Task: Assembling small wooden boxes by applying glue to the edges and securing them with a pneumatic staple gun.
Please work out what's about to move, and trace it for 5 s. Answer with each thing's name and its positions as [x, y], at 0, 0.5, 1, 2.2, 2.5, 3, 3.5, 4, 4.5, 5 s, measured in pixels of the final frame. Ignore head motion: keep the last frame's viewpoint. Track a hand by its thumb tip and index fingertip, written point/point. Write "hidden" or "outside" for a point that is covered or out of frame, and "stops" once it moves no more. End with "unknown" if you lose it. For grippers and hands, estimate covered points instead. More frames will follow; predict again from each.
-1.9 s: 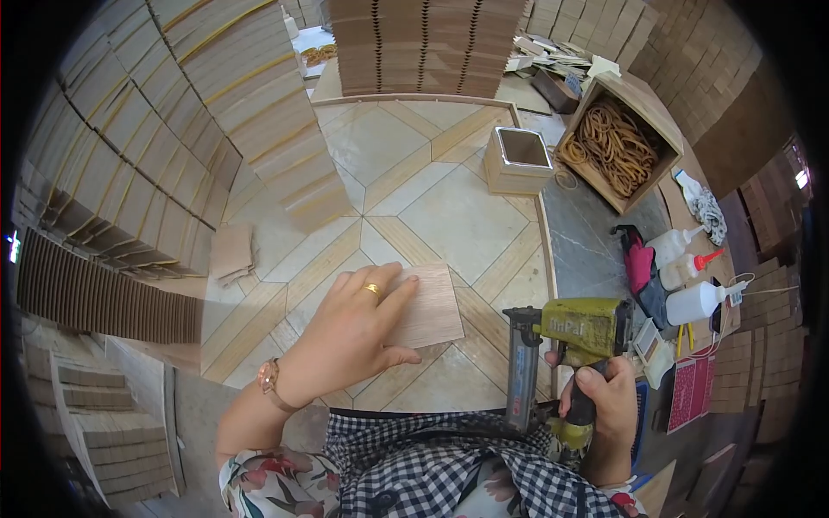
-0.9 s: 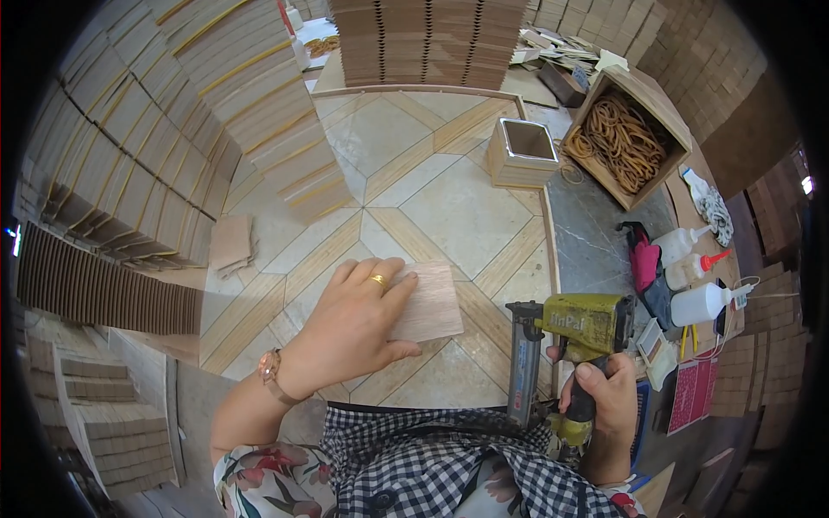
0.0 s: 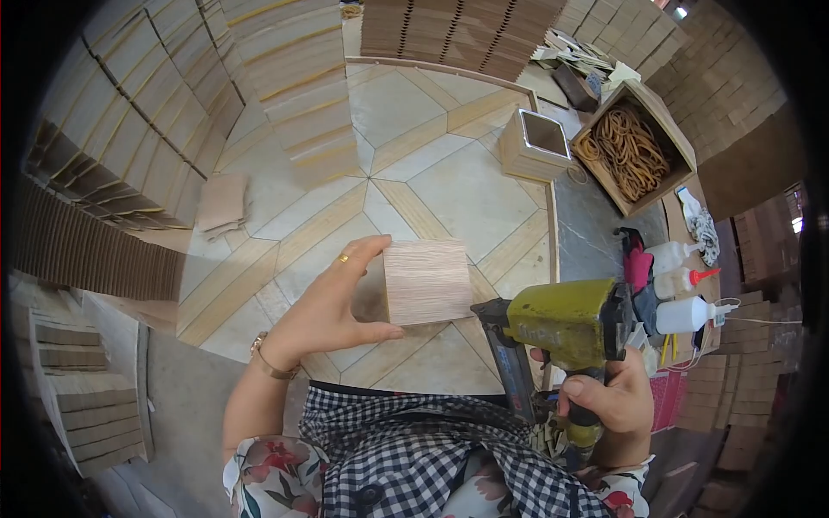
green pneumatic staple gun: [563, 326] [556, 330] [548, 330] [543, 221] [483, 214] [458, 214] [489, 232] [493, 324] [538, 310] [597, 301]
right hand: [565, 385]/[554, 348] [561, 390]/[552, 353] [550, 392]/[549, 354] [548, 271]/[545, 260] [500, 271]/[495, 260] [470, 273]/[466, 259] [501, 304]/[494, 278] [502, 392]/[491, 363] [540, 378]/[534, 350] [603, 336]/[588, 322]

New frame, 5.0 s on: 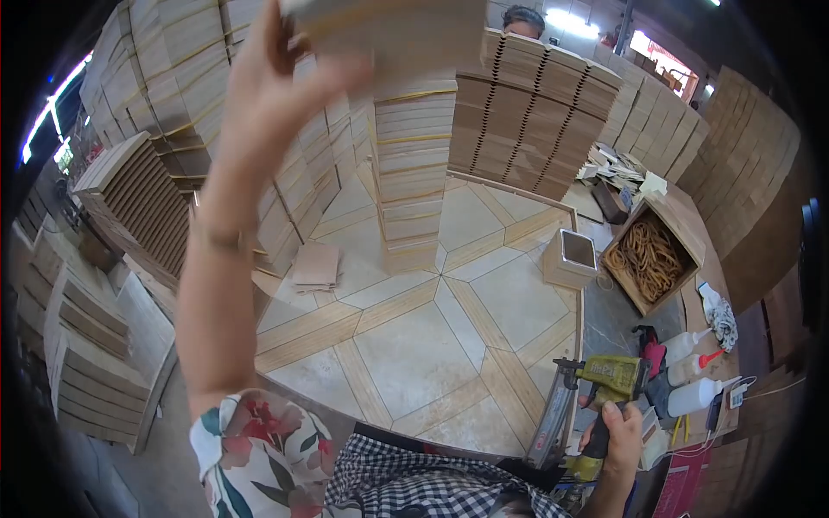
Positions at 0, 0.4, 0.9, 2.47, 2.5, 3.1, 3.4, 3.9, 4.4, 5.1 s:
green pneumatic staple gun: [609, 378] [608, 378] [599, 385] [604, 385] [605, 387] [600, 393] [603, 396] [602, 396] [607, 392] [596, 386]
small wooden box: [386, 36] outside outside hidden hidden hidden hidden hidden hidden hidden
small wooden box: [570, 259] [570, 259] [570, 259] [570, 259] [570, 259] [570, 259] [570, 259] [570, 259] [570, 259] [481, 367]
thin square wooden panel: hidden hidden hidden [318, 268] [321, 268] [485, 358] [496, 354] stops
left hand: [356, 60]/[339, 12] outside outside [317, 289]/[323, 249] [314, 294]/[320, 254] [467, 400]/[474, 328] [475, 392]/[484, 332] [477, 390]/[482, 332] [451, 392]/[447, 317] [469, 396]/[462, 326]
right hand: [612, 404]/[602, 397] [608, 401]/[599, 397] [599, 409]/[591, 402] [606, 415]/[600, 416] [605, 416]/[600, 417] [596, 421]/[585, 409] [598, 424]/[588, 408] [597, 423]/[586, 409] [601, 430]/[600, 402] [593, 423]/[585, 399]

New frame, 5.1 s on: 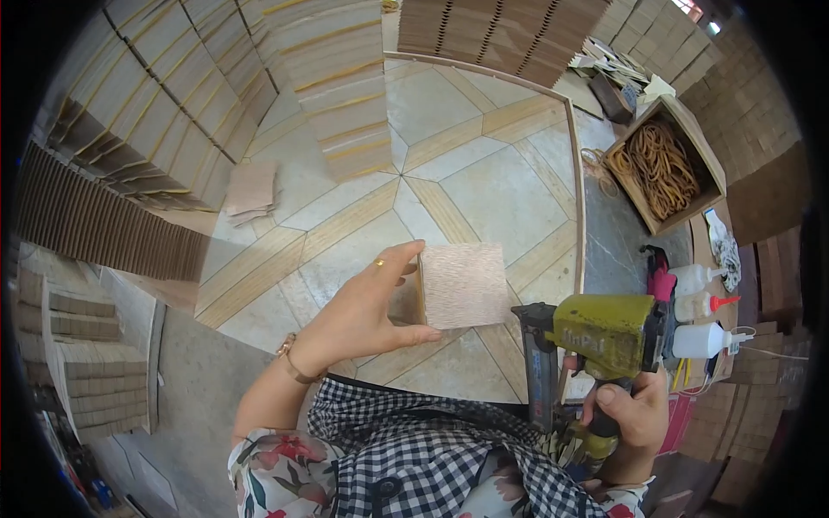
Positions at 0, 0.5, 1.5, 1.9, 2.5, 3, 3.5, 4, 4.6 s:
green pneumatic staple gun: [604, 337] [596, 339] [577, 341] [625, 323] [593, 301] [587, 260] [581, 244] [591, 231] [536, 321]
right hand: [597, 390]/[589, 352] [594, 396]/[587, 354] [574, 403]/[577, 365] [617, 381]/[614, 341] [590, 362]/[585, 328] [588, 316]/[580, 289] [586, 297]/[573, 273] [597, 281]/[587, 265] [545, 392]/[535, 360]

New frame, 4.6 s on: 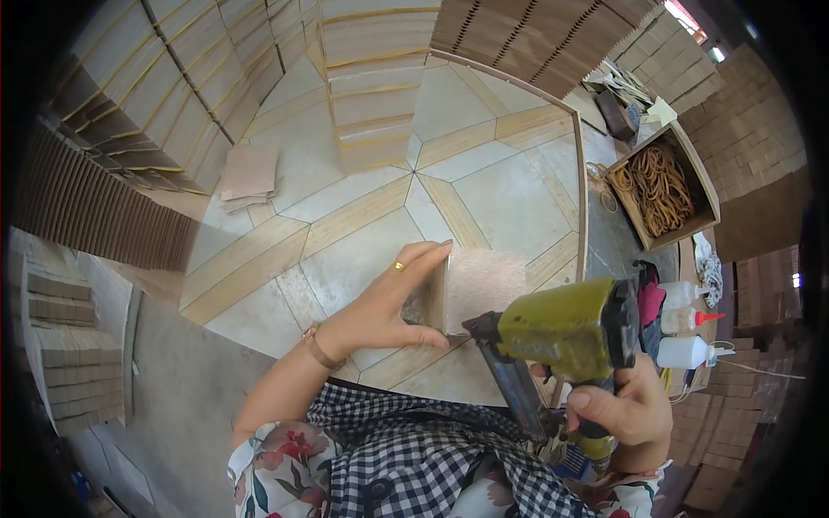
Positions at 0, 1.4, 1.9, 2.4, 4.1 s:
green pneumatic staple gun: [560, 333] [580, 339] [554, 348] [549, 355] [530, 244]
small wooden box: [475, 289] [474, 294] [476, 292] [477, 292] [458, 303]
thin square wooden panel: [484, 287] [482, 293] [485, 289] [486, 291] [468, 306]
left hand: [445, 356]/[450, 249] [443, 348]/[444, 250] [448, 348]/[452, 253] [451, 345]/[452, 252] [456, 350]/[435, 237]
right hand: [568, 400]/[555, 370] [582, 399]/[568, 361] [555, 411]/[543, 379] [546, 422]/[542, 387] [533, 313]/[539, 294]

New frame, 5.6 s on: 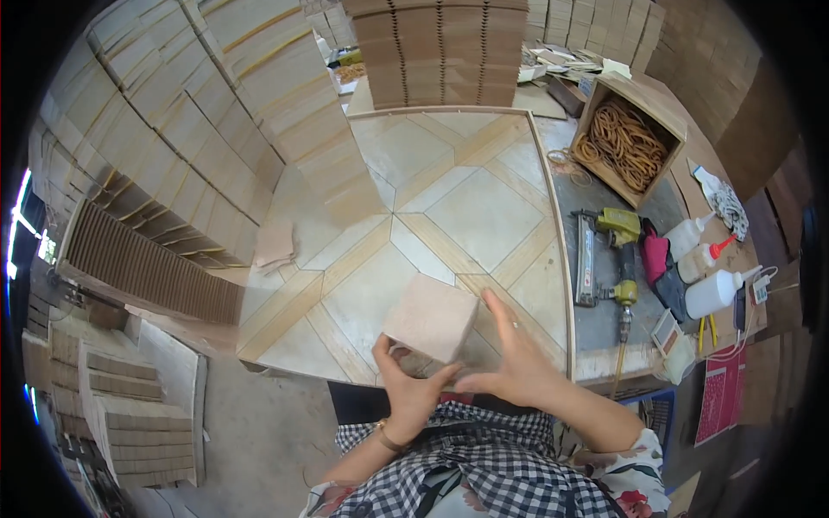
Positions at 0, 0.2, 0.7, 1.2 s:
small wooden box: [431, 324] [450, 336] [450, 347] [452, 347]
thin square wooden panel: [431, 319] [450, 332] [450, 346] [452, 347]
left hand: [458, 367]/[393, 333] [457, 397]/[399, 351] [428, 392]/[418, 300] [430, 395]/[428, 307]
right hand: [459, 379]/[489, 295] [456, 375]/[503, 280] [479, 395]/[487, 299] [474, 392]/[483, 308]

